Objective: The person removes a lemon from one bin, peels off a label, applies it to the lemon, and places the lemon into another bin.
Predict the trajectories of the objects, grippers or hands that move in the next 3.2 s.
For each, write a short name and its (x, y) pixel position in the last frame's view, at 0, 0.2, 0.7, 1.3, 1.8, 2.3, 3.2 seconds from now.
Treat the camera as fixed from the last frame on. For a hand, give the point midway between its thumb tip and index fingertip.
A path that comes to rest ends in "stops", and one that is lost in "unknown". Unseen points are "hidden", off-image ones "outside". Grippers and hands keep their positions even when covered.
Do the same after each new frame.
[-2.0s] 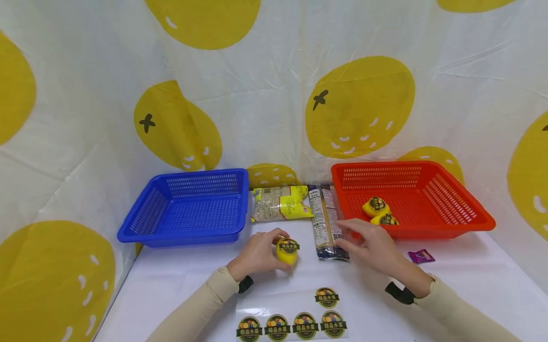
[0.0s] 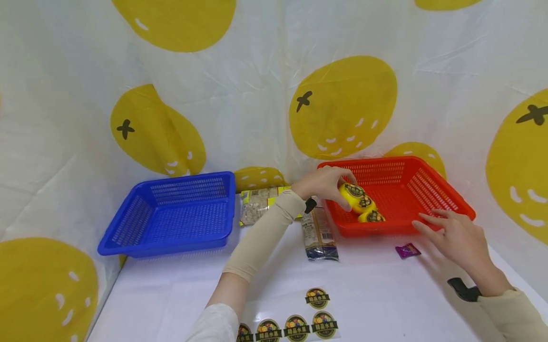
yellow lemon with sticker: (351, 195) (364, 197) (383, 198) (391, 205) (391, 212) (405, 198) (405, 198)
left hand: (360, 198) (374, 200) (393, 204) (400, 210) (398, 214) (399, 210) (400, 209)

